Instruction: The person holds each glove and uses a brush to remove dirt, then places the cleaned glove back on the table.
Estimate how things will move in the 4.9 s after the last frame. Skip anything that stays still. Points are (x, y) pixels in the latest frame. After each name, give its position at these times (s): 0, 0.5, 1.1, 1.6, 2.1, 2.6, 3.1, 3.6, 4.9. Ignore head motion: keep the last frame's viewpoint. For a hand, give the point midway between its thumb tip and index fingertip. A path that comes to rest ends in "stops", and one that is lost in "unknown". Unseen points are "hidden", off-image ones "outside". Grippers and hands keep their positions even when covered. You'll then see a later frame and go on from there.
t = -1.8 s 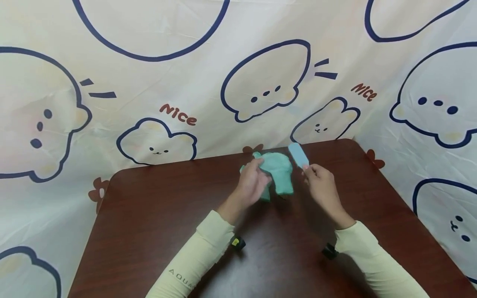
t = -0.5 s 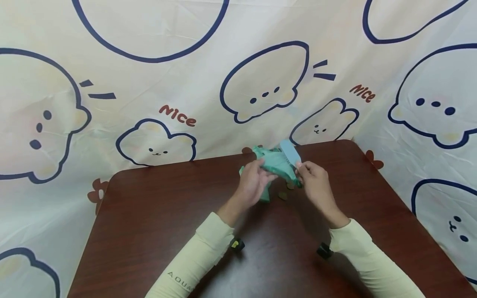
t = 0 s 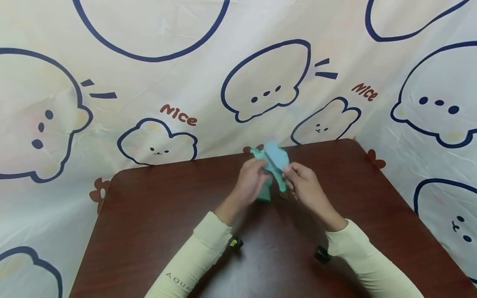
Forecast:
light blue brush: (280, 161) (291, 155) (282, 161) (292, 156) (286, 159) (288, 158) (300, 154) (281, 163) (293, 159)
right hand: (280, 170) (289, 165) (282, 169) (291, 165) (287, 169) (286, 167) (298, 164) (281, 171) (293, 168)

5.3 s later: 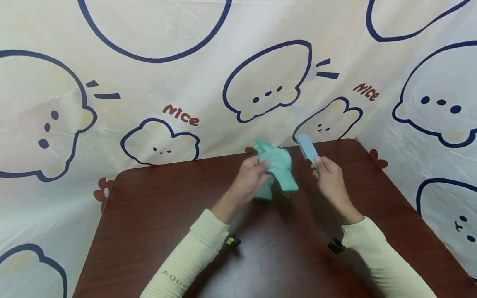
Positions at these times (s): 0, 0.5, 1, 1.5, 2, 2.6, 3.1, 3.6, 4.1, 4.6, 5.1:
light blue brush: (311, 154) (291, 160) (308, 153) (289, 158) (303, 151) (288, 159) (302, 153) (288, 160) (285, 162) (283, 161) (309, 147)
right hand: (308, 163) (292, 169) (304, 162) (289, 169) (299, 162) (289, 170) (298, 165) (288, 170) (287, 170) (287, 170) (304, 158)

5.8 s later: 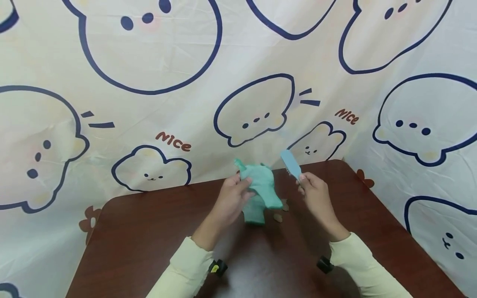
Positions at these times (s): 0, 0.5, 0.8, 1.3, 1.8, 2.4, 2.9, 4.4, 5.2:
green knit glove: (261, 181) (264, 185) (266, 181) (261, 183) (264, 182) (257, 183) (256, 178) (259, 197) (254, 198)
light blue brush: (295, 170) (273, 181) (281, 177) (278, 179) (280, 178) (283, 170) (272, 180) (275, 181) (284, 181)
left hand: (251, 175) (257, 175) (256, 176) (253, 176) (254, 177) (247, 175) (253, 189) (250, 196) (246, 188)
right hand: (293, 180) (276, 191) (282, 186) (280, 189) (281, 186) (275, 183) (260, 183) (267, 188) (274, 185)

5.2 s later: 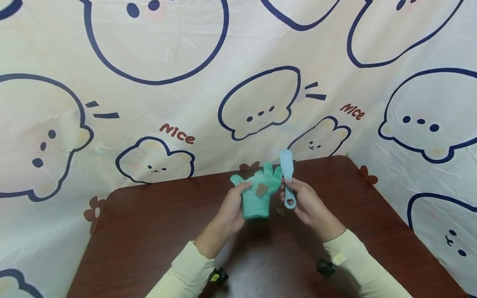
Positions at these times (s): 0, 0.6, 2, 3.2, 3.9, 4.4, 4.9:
green knit glove: (258, 192) (261, 185) (267, 182) (266, 180) (265, 187) (267, 178) (265, 184)
light blue brush: (288, 175) (289, 175) (308, 173) (283, 174) (276, 177) (288, 168) (275, 177)
brown dirt patch: (262, 190) (266, 185) hidden hidden (318, 185) stops
left hand: (250, 183) (247, 173) (255, 173) (258, 179) (255, 171) stops
right hand: (278, 180) (285, 186) (303, 182) (283, 184) (277, 188) (287, 178) (277, 189)

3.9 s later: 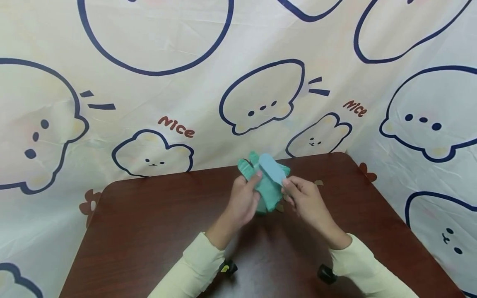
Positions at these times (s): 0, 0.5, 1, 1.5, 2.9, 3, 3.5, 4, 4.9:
light blue brush: (278, 175) (291, 165) (277, 175) (300, 162) (281, 173) (282, 173) (299, 164) (284, 173) (280, 173)
right hand: (279, 186) (289, 176) (279, 186) (297, 173) (283, 185) (283, 185) (297, 176) (286, 185) (284, 183)

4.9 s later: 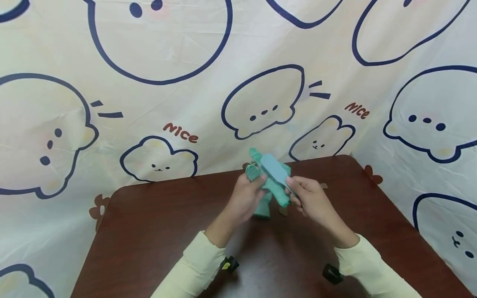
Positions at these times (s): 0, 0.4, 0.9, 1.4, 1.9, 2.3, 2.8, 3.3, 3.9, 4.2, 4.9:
green knit glove: (271, 178) (271, 176) (270, 180) (269, 179) (268, 184) (269, 183) (240, 186) (220, 197) (207, 199) (208, 203) (211, 207)
light blue brush: (281, 175) (294, 169) (280, 180) (296, 169) (278, 183) (285, 180) (303, 171) (300, 174) (311, 177) (303, 184) (302, 187)
left hand: (263, 169) (260, 172) (261, 171) (259, 174) (261, 174) (256, 178) (225, 178) (206, 189) (194, 194) stops
right hand: (285, 185) (294, 179) (284, 190) (296, 180) (283, 193) (288, 188) (301, 181) (297, 180) (309, 179) (302, 186) (299, 193)

